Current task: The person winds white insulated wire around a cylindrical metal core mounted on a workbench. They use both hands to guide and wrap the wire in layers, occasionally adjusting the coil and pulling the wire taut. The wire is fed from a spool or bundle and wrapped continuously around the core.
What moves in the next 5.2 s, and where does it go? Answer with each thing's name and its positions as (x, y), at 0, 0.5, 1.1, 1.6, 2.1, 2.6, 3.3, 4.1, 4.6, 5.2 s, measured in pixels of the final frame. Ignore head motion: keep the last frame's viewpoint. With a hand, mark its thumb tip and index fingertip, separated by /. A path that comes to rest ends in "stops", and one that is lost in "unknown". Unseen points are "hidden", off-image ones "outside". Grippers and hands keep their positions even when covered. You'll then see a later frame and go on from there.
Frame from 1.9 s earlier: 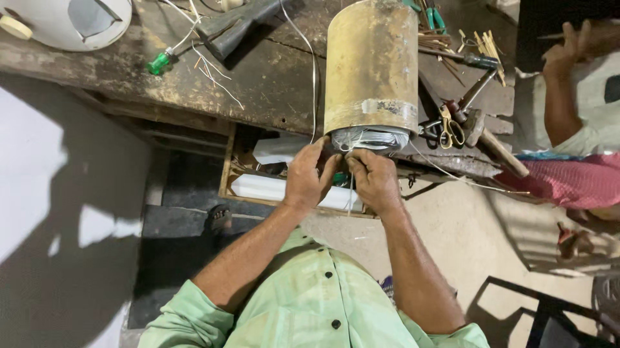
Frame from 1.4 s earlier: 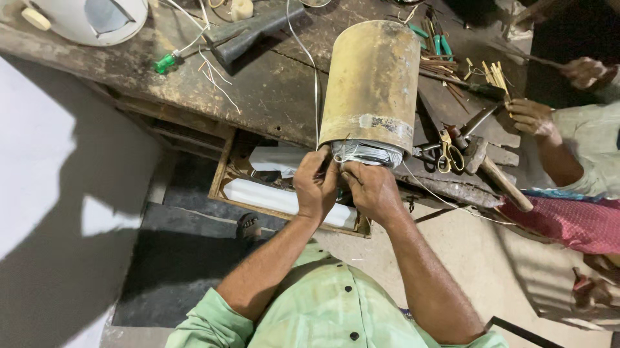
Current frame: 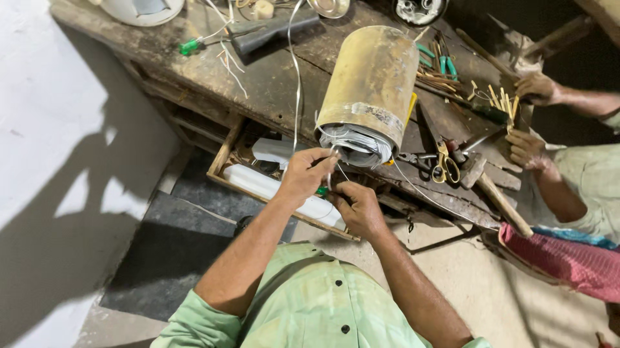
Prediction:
long white insulated wire: (298, 97) (295, 96) (312, 93) (303, 93) (312, 98) (316, 87) (278, 85) (312, 94) (302, 89) (300, 95)
left hand: (335, 160)/(339, 161) (319, 178)/(321, 175) (302, 129)/(307, 147) (304, 130)/(308, 147) (300, 145)/(307, 168) (308, 146)/(306, 162) (304, 151)/(308, 149) (327, 187)/(328, 182) (319, 193)/(321, 187) (314, 198)/(318, 193)
right hand: (335, 198)/(335, 193) (331, 160)/(327, 161) (365, 168)/(354, 179) (342, 163)/(351, 160) (347, 159)/(349, 161) (343, 172)/(345, 176) (325, 203)/(358, 185) (306, 229)/(323, 213) (330, 172)/(330, 174) (329, 180)/(329, 179)

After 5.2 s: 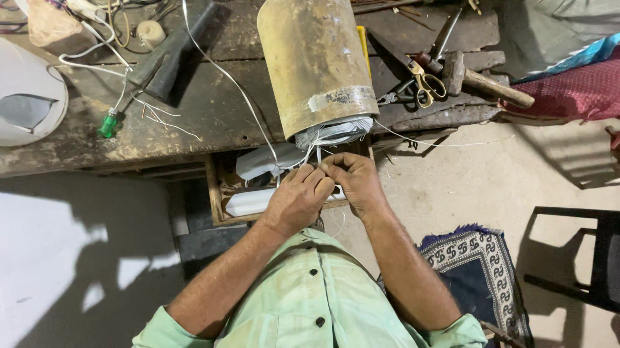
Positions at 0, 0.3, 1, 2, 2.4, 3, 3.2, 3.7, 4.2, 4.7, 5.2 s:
long white insulated wire: (247, 102) (245, 102) (239, 104) (231, 101) (217, 93) (242, 98) (241, 93) (230, 84) (235, 92) (214, 98) (226, 98)
left hand: (322, 194)/(323, 189) (320, 195)/(323, 190) (317, 195)/(313, 192) (308, 193)/(301, 192) (277, 175)/(267, 174) (290, 210)/(309, 206) (281, 220)/(302, 214) (254, 200)/(276, 195) (294, 219)/(306, 198) (307, 205)/(312, 183) (311, 197)/(310, 188)
right hand: (325, 166)/(323, 163) (325, 165)/(324, 166) (315, 167)/(313, 156) (340, 189)/(338, 186) (344, 168)/(340, 153) (343, 161)/(334, 166) (318, 180)/(320, 179) (309, 181)/(306, 175) (341, 183)/(334, 184) (325, 201)/(326, 199) (314, 202)/(297, 173)

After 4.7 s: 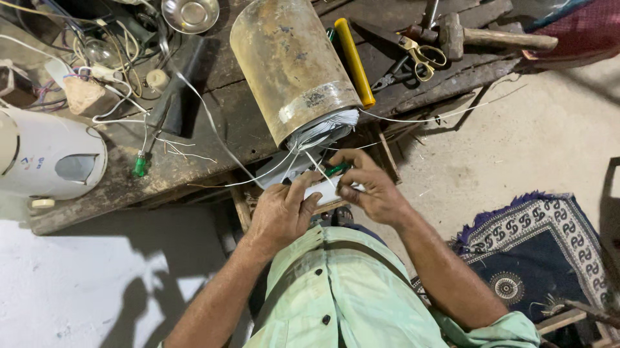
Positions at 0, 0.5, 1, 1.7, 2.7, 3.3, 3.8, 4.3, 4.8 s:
long white insulated wire: (211, 121) (223, 118) (248, 92) (247, 86) (238, 57) (227, 63) (233, 101) (242, 140) (237, 132)
left hand: (318, 201)/(317, 179) (321, 193)/(317, 185) (318, 217)/(319, 205) (281, 181)/(292, 178) (262, 142)/(264, 150) (271, 155)/(272, 162) (274, 169)/(277, 175) (328, 152)/(313, 162) (332, 133)/(325, 144)
right hand: (336, 195)/(337, 192) (324, 197)/(306, 173) (328, 197)/(324, 190) (362, 182)/(362, 178) (407, 131)/(403, 147) (384, 170)/(381, 176) (425, 135)/(419, 117) (425, 64)/(424, 48) (408, 65)/(422, 50)

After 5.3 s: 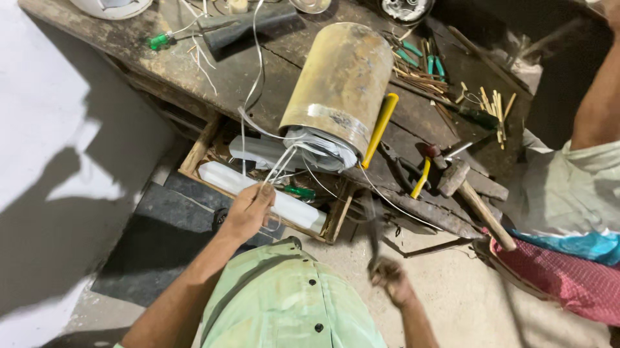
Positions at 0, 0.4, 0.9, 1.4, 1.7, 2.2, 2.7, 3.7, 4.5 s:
gold-handled scissors: (374, 242) (324, 209) (323, 191) (322, 224) (369, 239) (399, 242) (416, 201) (401, 178) (409, 181)
long white insulated wire: (249, 97) (249, 96) (246, 99) (240, 91) (199, 94) (202, 94) (227, 107) (235, 103) (271, 97)
left hand: (269, 186)/(273, 204) (255, 183)/(258, 200) (258, 185)/(261, 203) (234, 179)/(244, 191) (284, 165)/(279, 148) (290, 148)/(291, 137) (291, 148)/(296, 135) (288, 155)/(283, 158) (310, 252)/(310, 253)
right hand: (382, 267)/(372, 270) (331, 239)/(333, 216) (329, 217)/(331, 214) (324, 245)/(331, 238) (368, 261)/(375, 262) (393, 262)/(403, 264) (412, 223)/(418, 220) (407, 196)/(406, 181) (322, 235)/(316, 213)

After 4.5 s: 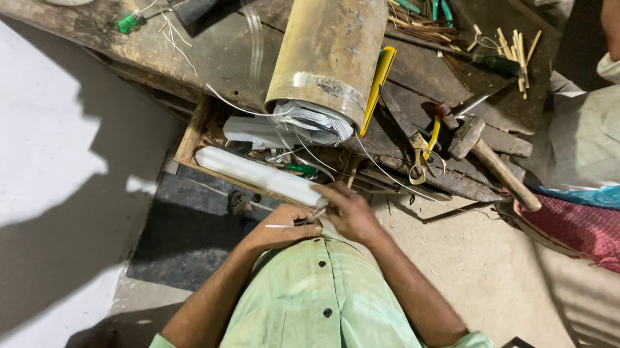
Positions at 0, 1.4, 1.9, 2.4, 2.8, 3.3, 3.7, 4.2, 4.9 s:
green-handled screwdriver: (139, 19) (139, 19) (139, 19) (139, 19) (139, 19) (151, 32) (202, 137) (284, 189) (325, 183)
long white insulated wire: (256, 68) (275, 32) (275, 14) (262, 59) (258, 20) (199, 17) (216, 50) (236, 47) (247, 51)
left hand: (317, 230)/(317, 230) (259, 195)/(268, 189) (192, 138)/(194, 142) (179, 141)/(183, 144) (193, 166)/(192, 164) (192, 175)/(203, 171) (227, 183)/(233, 174) (265, 192)/(268, 189) (288, 173)/(289, 170)
right hand: (328, 210)/(319, 189) (278, 200)/(279, 192) (277, 187)/(279, 168) (238, 168)/(232, 157) (113, 47)/(112, 17) (141, 41)/(156, 33) (201, 157)/(198, 142) (279, 201)/(280, 194) (311, 185)/(321, 178)

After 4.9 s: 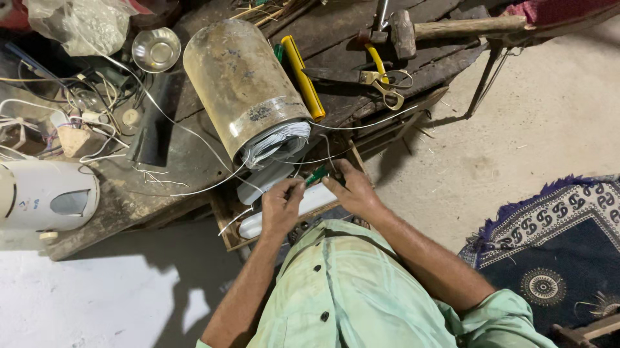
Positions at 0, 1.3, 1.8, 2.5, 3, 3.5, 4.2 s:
green-handled screwdriver: (332, 168) (327, 149) hidden hidden hidden hidden (335, 130)
long white insulated wire: (199, 137) (190, 140) (212, 141) (220, 143) (214, 141) stops
left hand: (302, 187)/(302, 184) (287, 160)/(293, 169) (303, 131)/(301, 133) (302, 128)/(298, 133) (300, 122)/(301, 136) (304, 128)/(302, 136) (304, 135)/(297, 135)
right hand: (325, 179)/(328, 167) (328, 153)/(330, 145) (347, 121)/(341, 110) (333, 123)/(328, 116) (333, 121)/(323, 115) (326, 120)/(323, 115) (340, 135)/(338, 143)

